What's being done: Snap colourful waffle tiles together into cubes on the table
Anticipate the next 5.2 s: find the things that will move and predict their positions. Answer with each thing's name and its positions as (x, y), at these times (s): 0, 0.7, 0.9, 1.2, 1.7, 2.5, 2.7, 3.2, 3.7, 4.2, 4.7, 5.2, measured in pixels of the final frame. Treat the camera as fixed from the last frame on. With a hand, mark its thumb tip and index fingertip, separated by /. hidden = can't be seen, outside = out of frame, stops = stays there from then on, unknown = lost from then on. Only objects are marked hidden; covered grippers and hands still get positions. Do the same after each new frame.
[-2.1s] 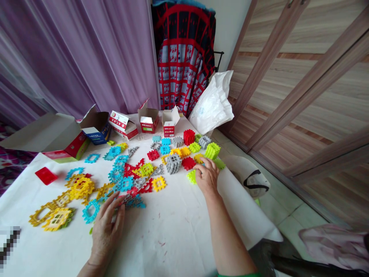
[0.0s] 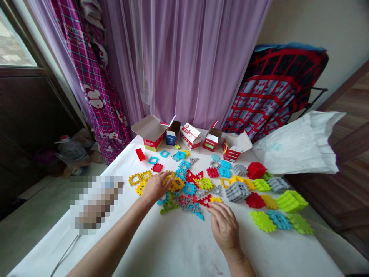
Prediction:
solid red waffle tile: (157, 168) (168, 167) (191, 183) (209, 198) (235, 202) (257, 196) stops
blue round-hole waffle tile: (163, 199) (163, 199) (163, 199) (163, 199) (163, 199) (163, 199) (163, 199) (163, 199) (163, 199) (163, 199) (154, 192) (157, 194)
left hand: (170, 179)/(172, 175) (165, 166)/(164, 169) (188, 183)/(184, 188) (208, 197)/(201, 201) (207, 200)/(201, 198) (190, 209)/(195, 200) (191, 209)/(195, 200) (190, 208)/(195, 200) (190, 209)/(195, 200) (190, 210)/(196, 206) (180, 204)/(183, 195) (174, 207)/(173, 189)
right hand: (214, 212)/(206, 209) (216, 211)/(208, 205) (208, 209)/(213, 196) (210, 208)/(218, 195) (237, 211)/(246, 204) (257, 202)/(265, 201) (256, 202)/(264, 201) (253, 202)/(264, 200) (256, 202)/(264, 199) (261, 208)/(253, 200) (208, 210)/(205, 199) (192, 218)/(194, 205)

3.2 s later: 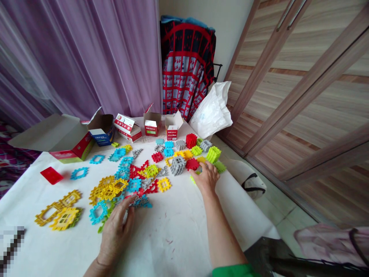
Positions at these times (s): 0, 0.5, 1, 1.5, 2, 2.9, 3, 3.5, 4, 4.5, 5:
yellow window waffle tile: (65, 219) (65, 219) (65, 219) (65, 219) (65, 219) (90, 206) stops
blue round-hole waffle tile: (99, 212) (99, 212) (99, 212) (82, 217) (87, 217) (97, 217) stops
left hand: (132, 209)/(136, 198) (132, 209)/(136, 198) (132, 210)/(139, 203) (125, 209)/(128, 197) (120, 215)/(113, 198) (100, 175)/(95, 171) (101, 172)/(101, 170) (113, 160)/(113, 160) (132, 157)/(130, 152) (123, 210)/(121, 191) (116, 209)/(119, 197)
right hand: (192, 169)/(198, 164) (193, 169)/(198, 163) (193, 172)/(188, 169) (157, 196)/(153, 188) (141, 215)/(141, 201) (139, 182)/(138, 177) (140, 181)/(138, 177) (144, 176)/(140, 173) (144, 174)/(140, 171) (150, 174)/(145, 172) (154, 189)/(152, 185)

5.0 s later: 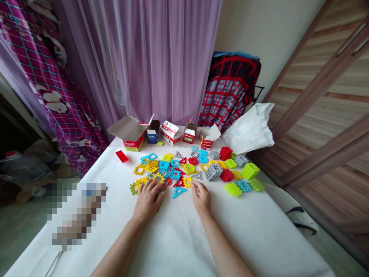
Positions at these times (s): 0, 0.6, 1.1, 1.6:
blue window waffle tile: (175, 175) (175, 176) (183, 182) (180, 184)
left hand: (162, 192)/(164, 184) (161, 192)/(164, 186) (174, 180)/(175, 176) (177, 185)/(175, 191)
right hand: (194, 185)/(190, 182) (176, 180)/(176, 176) (190, 178)/(187, 183) (196, 172)/(192, 175)

